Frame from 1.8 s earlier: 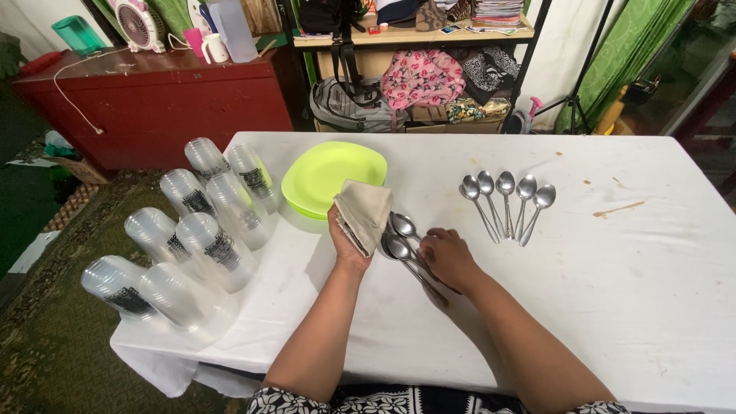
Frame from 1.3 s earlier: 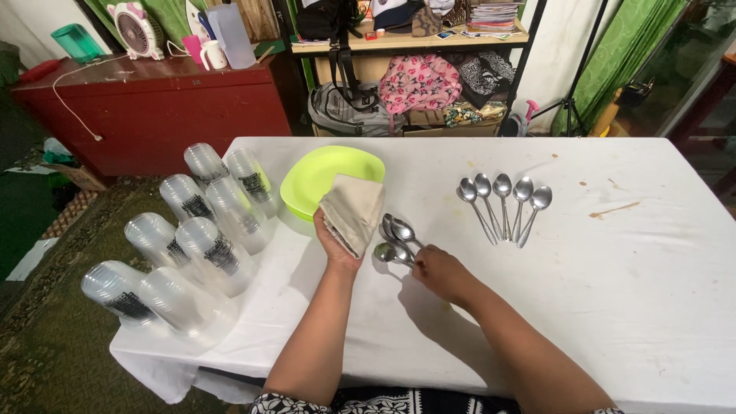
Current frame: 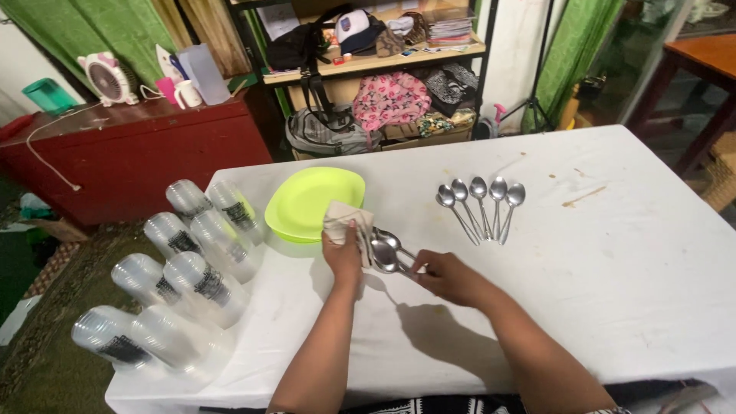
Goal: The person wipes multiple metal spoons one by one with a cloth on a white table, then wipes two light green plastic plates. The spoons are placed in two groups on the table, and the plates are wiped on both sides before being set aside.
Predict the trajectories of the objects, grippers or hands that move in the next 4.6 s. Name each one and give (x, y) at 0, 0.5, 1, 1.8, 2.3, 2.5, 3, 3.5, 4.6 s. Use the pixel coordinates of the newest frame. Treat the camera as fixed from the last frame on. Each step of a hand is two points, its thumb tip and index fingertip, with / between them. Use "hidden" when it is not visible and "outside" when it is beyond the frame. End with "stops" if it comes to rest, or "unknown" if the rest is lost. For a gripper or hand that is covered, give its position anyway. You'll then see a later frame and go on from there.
beige folded cloth: (348, 225) (368, 231) (363, 233) (360, 232) (393, 237) (381, 230) (370, 231) (385, 235) (384, 235)
metal spoon: (403, 267) (570, 259) (586, 266) (592, 273) stops
metal spoon: hidden hidden hidden (404, 281) (412, 285) (412, 280) (472, 266) (573, 279) (578, 279)
left hand: (355, 222)/(339, 219) (372, 227)/(364, 225) (364, 228)/(357, 226) (321, 225)/(345, 213) (397, 238)/(390, 229) (386, 230)/(375, 225) (376, 228)/(365, 222) (389, 234)/(379, 228) (387, 234)/(377, 227)
right hand: (420, 278)/(416, 275) (572, 276)/(573, 264) (593, 284)/(593, 278) (430, 290)/(425, 282) (420, 296)/(411, 306) (426, 294)/(416, 303) (497, 288)/(486, 286) (584, 301)/(588, 294) (599, 300)/(615, 296)

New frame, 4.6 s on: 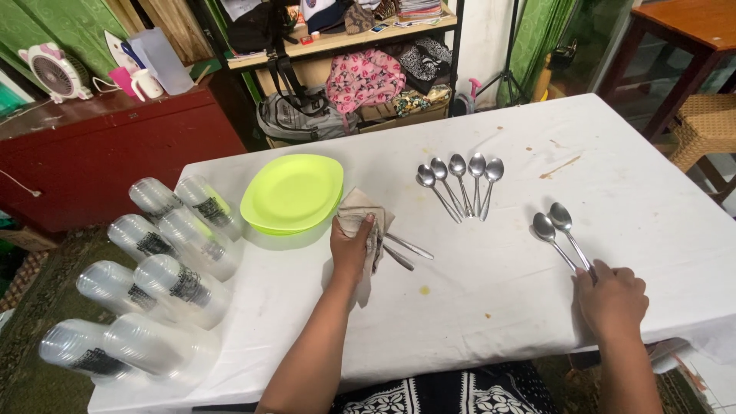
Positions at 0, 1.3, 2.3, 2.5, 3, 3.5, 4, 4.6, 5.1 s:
beige folded cloth: (366, 221) (366, 209) (341, 206) (360, 215) (349, 226) (364, 226) (371, 228) (374, 229) (368, 227)
metal spoon: hidden (381, 238) (373, 237) (384, 245) (587, 220) (604, 244) (602, 244) (600, 245) (592, 245)
left hand: (369, 219)/(358, 213) (384, 222)/(357, 201) (353, 211)/(331, 201) (370, 219)/(347, 207) (313, 218)/(339, 203) (329, 217)/(357, 207) (334, 217)/(363, 208) (338, 217)/(367, 210) (330, 218)/(363, 211)
right hand: (581, 270)/(596, 265) (382, 244)/(379, 238) (388, 242)/(381, 241) (392, 247)/(386, 246) (594, 236)/(593, 225) (611, 257)/(610, 259) (610, 261)/(609, 258) (596, 261)/(613, 256) (583, 231)/(607, 225)

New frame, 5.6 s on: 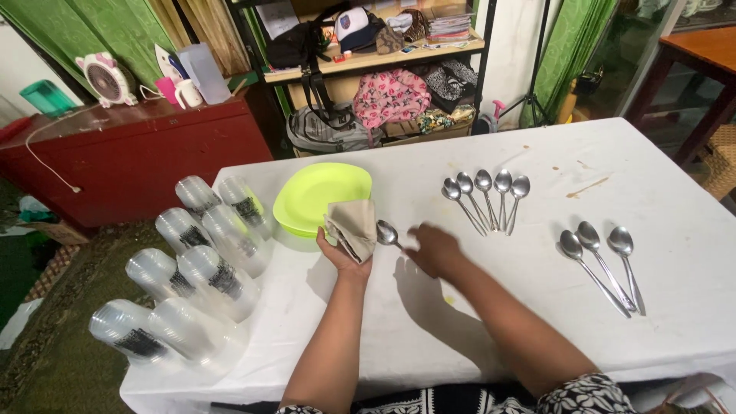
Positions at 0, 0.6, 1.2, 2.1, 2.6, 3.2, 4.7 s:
beige folded cloth: (352, 228) (359, 225) (355, 218) (364, 211) (356, 218) (383, 222) (387, 223)
metal spoon: (401, 248) (409, 246) (409, 246) (400, 240) (512, 216) (663, 269) (658, 266)
left hand: (316, 229)/(339, 212) (323, 224)/(347, 209) (319, 213)/(347, 199) (380, 217)/(354, 205) (368, 217)/(350, 212) (390, 225)/(379, 221) (395, 227)/(384, 221)
right hand: (409, 251)/(410, 234) (422, 254)/(417, 251) (422, 252)/(417, 251) (403, 243)/(394, 246) (534, 236)/(522, 233) (661, 273)/(668, 272) (661, 281)/(658, 276)

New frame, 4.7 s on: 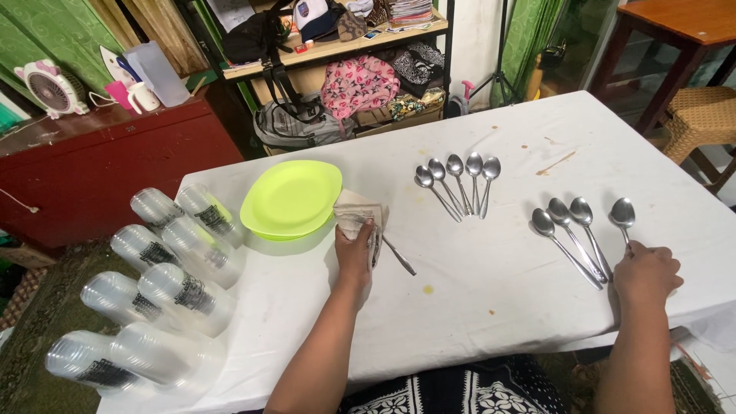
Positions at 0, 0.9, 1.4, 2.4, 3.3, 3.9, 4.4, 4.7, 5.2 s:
metal spoon: (627, 238) (611, 240) stops
right hand: (631, 253)/(628, 248) (631, 253)/(629, 246) (618, 265)/(621, 258) (595, 262)/(625, 251) (600, 270)/(633, 252) (589, 269)/(629, 249) (589, 275)/(629, 251) (597, 265)/(632, 251) (603, 268)/(638, 254)

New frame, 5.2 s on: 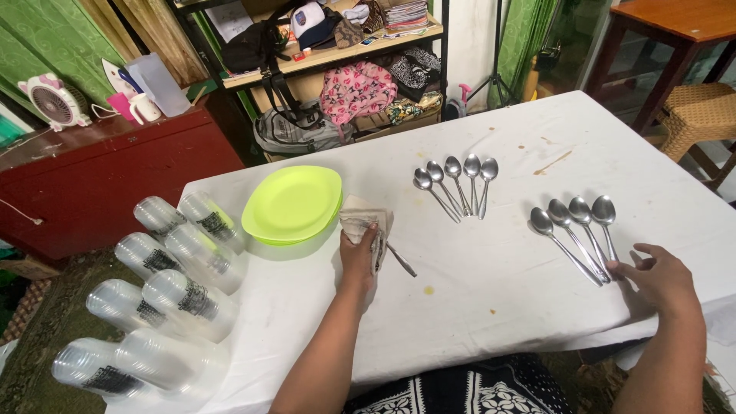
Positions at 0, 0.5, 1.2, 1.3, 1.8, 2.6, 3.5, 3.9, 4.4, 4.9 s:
beige folded cloth: (365, 224) (308, 218) (328, 219) (327, 216) (323, 209) (339, 213) (382, 247) (383, 246) (331, 228) (256, 327)
metal spoon: (392, 250) (392, 250) (385, 230) (386, 207) (352, 234) (362, 238) (388, 216) (397, 202) (445, 188) (489, 224)
left hand: (372, 228)/(361, 223) (272, 225)/(293, 204) (279, 223)/(315, 206) (282, 224)/(313, 208) (334, 215)/(311, 205) (347, 215)/(332, 210) (390, 251)/(386, 236) (392, 249)/(387, 233) (315, 232)/(329, 230) (235, 331)/(252, 312)
right hand: (604, 266)/(640, 251) (501, 224)/(510, 199) (392, 241)/(396, 244) (397, 215)/(396, 220) (368, 239)/(365, 239) (368, 243)/(365, 245) (381, 209)/(384, 218) (390, 205)/(388, 209) (456, 205)/(462, 189) unknown

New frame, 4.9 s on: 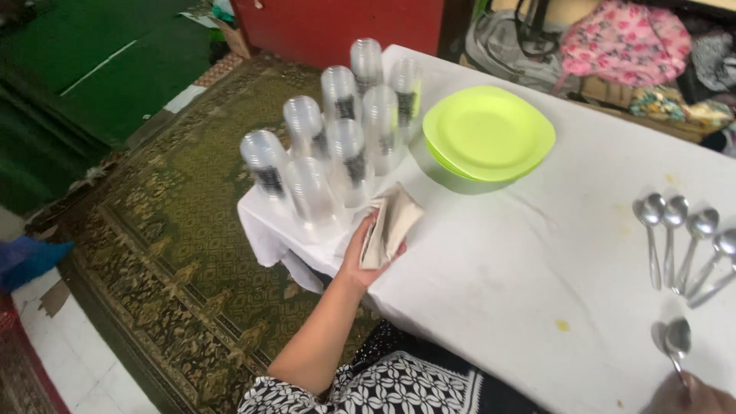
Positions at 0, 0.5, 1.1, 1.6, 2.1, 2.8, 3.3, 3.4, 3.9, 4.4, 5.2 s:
beige folded cloth: (389, 225) (391, 228) (391, 227) (394, 228) (394, 229) (399, 227) (590, 220) (590, 216) (603, 228) (688, 253) (613, 236)
metal spoon: (712, 328) (726, 405) outside outside outside outside stops
light green plastic plate: (489, 132) (489, 132) (489, 132) (489, 132) (489, 132) (489, 132) (489, 132) (489, 132) (475, 135) (559, 168) (639, 257)
left hand: (374, 216)/(392, 210) (376, 219)/(389, 214) (379, 217)/(391, 212) (382, 218)/(390, 211) (381, 218)/(392, 212) (389, 216)/(396, 210) (574, 192)/(563, 195) (568, 174)/(543, 159) (447, 153)/(412, 125) (496, 163)/(496, 113) (565, 195)/(586, 204)

